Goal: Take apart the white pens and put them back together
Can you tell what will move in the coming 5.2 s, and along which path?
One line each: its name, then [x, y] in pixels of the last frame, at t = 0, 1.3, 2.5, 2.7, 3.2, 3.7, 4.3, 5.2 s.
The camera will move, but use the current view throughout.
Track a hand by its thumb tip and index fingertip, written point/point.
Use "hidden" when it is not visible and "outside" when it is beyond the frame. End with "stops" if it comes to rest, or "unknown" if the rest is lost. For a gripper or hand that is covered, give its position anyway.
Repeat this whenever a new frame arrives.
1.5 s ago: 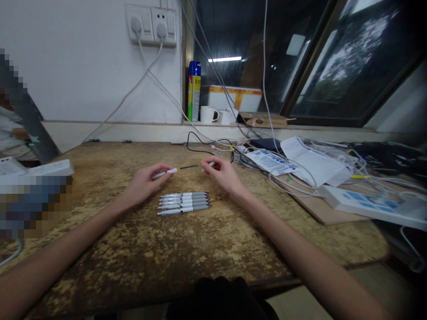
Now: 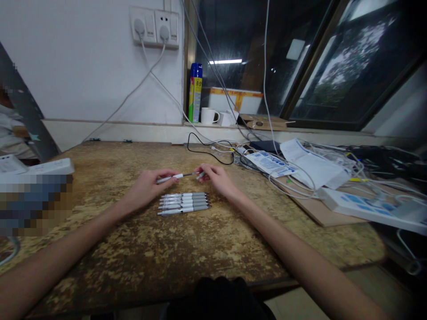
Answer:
white pen: [171, 178] [178, 180] [178, 180] [177, 179] [178, 178] [167, 166] [187, 173] [220, 167]
left hand: [179, 179]/[182, 177] [181, 183]/[185, 180] [180, 182]/[183, 179] [181, 182]/[183, 180] [179, 181]/[181, 177] [171, 163]/[171, 159] [187, 182]/[187, 181] [174, 174]/[177, 180]
right hand: [201, 166]/[196, 173] [192, 175]/[190, 176] [194, 173]/[199, 185] [194, 172]/[198, 185] [194, 172]/[206, 184] [185, 180]/[191, 196] [189, 170]/[186, 172] [235, 147]/[234, 154]

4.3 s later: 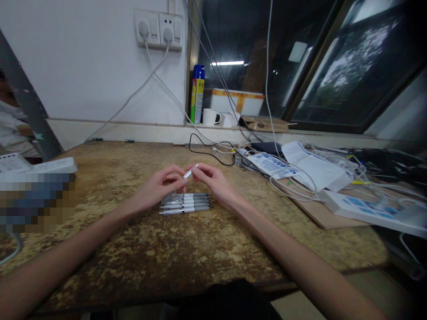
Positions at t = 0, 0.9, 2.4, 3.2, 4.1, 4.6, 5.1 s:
white pen: [189, 173] [222, 167] [220, 169] [220, 166] [185, 183] [184, 190] [185, 192]
left hand: [189, 181]/[188, 181] [175, 174]/[179, 180] [176, 178]/[179, 184] [175, 180]/[179, 185] [185, 181]/[185, 182] [173, 191]/[174, 192] [174, 193]/[179, 189]
right hand: [191, 170]/[188, 172] [237, 147]/[236, 155] [235, 148]/[233, 151] [235, 146]/[234, 150] [187, 183]/[187, 183] [199, 188]/[199, 190] [203, 180]/[208, 190]

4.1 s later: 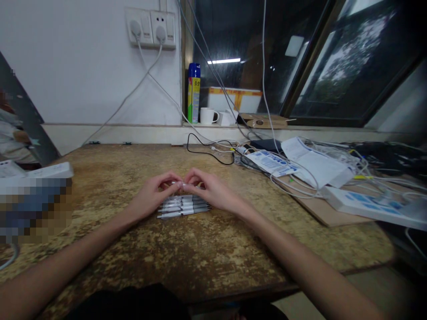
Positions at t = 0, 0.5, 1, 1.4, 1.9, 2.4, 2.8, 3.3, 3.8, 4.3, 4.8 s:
white pen: [183, 185] [183, 192] [183, 194] [183, 194] hidden hidden hidden hidden hidden hidden hidden
bunch of white pens: [184, 206] [184, 206] [184, 206] [184, 203] [185, 193] [184, 186] stops
left hand: [183, 183]/[183, 184] [171, 194]/[172, 194] [172, 196]/[177, 191] [176, 216]/[184, 191] [183, 203]/[185, 185] [184, 196]/[183, 177] [183, 195]/[183, 177] [165, 180]/[167, 174] [164, 180]/[166, 174] [164, 177]/[168, 174] [172, 181]/[172, 173]
right hand: [185, 185]/[185, 185] [197, 190]/[198, 191] [202, 181]/[207, 191] [204, 185]/[204, 187] [199, 181]/[198, 183] [192, 190]/[192, 176] [192, 186]/[192, 175] [211, 169]/[210, 180] [209, 172]/[207, 179] [202, 180]/[200, 182] [195, 194]/[195, 193]

